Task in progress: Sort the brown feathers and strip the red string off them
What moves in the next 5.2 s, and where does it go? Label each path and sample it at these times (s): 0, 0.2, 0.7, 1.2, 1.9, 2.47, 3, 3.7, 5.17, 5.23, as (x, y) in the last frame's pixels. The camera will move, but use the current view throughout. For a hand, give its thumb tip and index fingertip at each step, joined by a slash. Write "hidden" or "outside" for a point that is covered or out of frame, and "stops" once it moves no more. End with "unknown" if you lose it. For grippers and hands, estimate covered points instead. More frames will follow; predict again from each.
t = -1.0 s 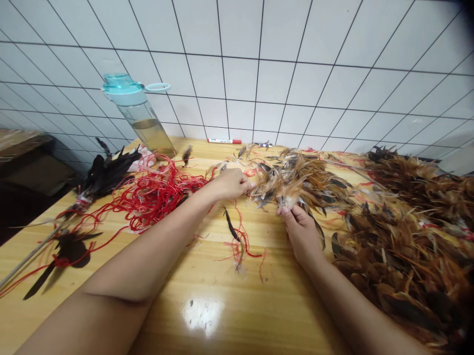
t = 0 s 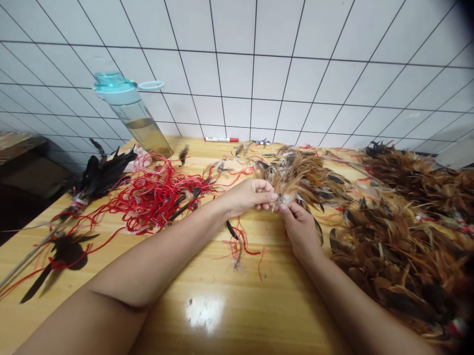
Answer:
bunch of brown feathers: (290, 188) (290, 186) (290, 189) (279, 188) (272, 184) (271, 182) (285, 187) (285, 188) hidden hidden
left hand: (282, 198)/(272, 199) (284, 201)/(275, 203) (281, 203)/(277, 200) (283, 211)/(273, 209) (280, 194)/(272, 198) (280, 194)/(272, 198) (283, 204)/(276, 206) (286, 211)/(280, 205) (252, 184)/(247, 187) (253, 187)/(247, 189)

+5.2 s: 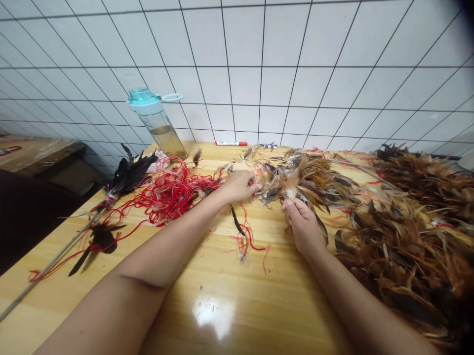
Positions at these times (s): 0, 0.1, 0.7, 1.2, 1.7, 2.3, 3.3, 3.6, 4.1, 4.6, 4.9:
small brown feather: hidden hidden hidden hidden hidden hidden (251, 187) (252, 187) (275, 182) (281, 189) (279, 188)
left hand: (259, 185)/(254, 187) (260, 188)/(254, 190) (262, 176)/(260, 175) (287, 198)/(279, 197) (288, 204)/(279, 201) (285, 205)/(278, 200) (238, 184)/(241, 182) (241, 191)/(241, 189) (275, 192)/(266, 191) (284, 204)/(280, 202) (284, 206)/(278, 202)

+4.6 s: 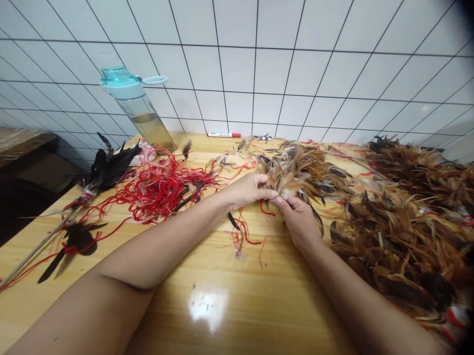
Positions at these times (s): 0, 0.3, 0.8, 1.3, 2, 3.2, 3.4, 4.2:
bunch of brown feathers: (291, 184) (289, 185) (283, 184) (281, 180) (276, 184) (280, 183) (280, 182) (288, 182)
left hand: (280, 196)/(275, 194) (280, 198)/(274, 195) (281, 203)/(271, 198) (282, 197)/(274, 196) (253, 166)/(252, 165) (249, 191)/(242, 189) (243, 190)/(243, 191) (281, 195)/(277, 195)
right hand: (276, 198)/(272, 201) (274, 201)/(270, 205) (275, 203)/(268, 209) (275, 201)/(269, 204) (279, 200)/(279, 210) (278, 200)/(276, 209) (278, 200)/(275, 208) (281, 196)/(276, 202)

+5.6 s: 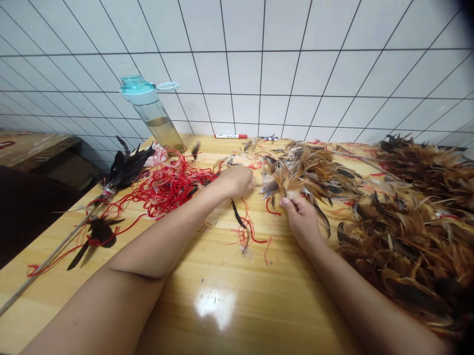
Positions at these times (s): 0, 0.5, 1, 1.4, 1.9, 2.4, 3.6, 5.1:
dark grey-brown feather: (270, 186) hidden hidden hidden (274, 185) (275, 181) (286, 179) (285, 178)
left hand: (249, 184)/(247, 188) (278, 192)/(277, 190) (282, 199)/(281, 198) (281, 193)/(276, 194) (263, 193)/(262, 190) (268, 183)/(263, 184) (286, 198)/(279, 192) (265, 193)/(265, 193)

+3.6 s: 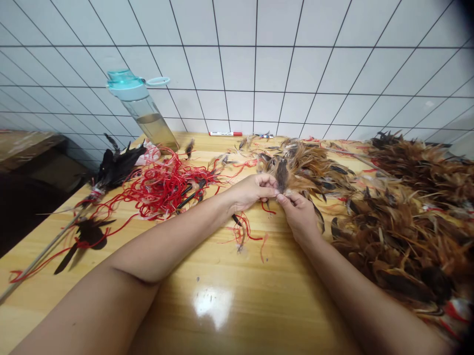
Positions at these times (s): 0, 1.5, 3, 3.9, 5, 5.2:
bunch of brown feathers: (290, 180) (288, 179) (290, 181) (283, 180) (277, 176) (276, 176)
left hand: (281, 194)/(274, 189) (261, 190)/(261, 191) (280, 193)/(277, 190) (284, 200)/(281, 197) stops
right hand: (277, 195)/(274, 196) (279, 194)/(276, 197) (278, 195)/(274, 199) (283, 197)/(274, 199) (275, 201)/(270, 205) (278, 199)/(276, 207)

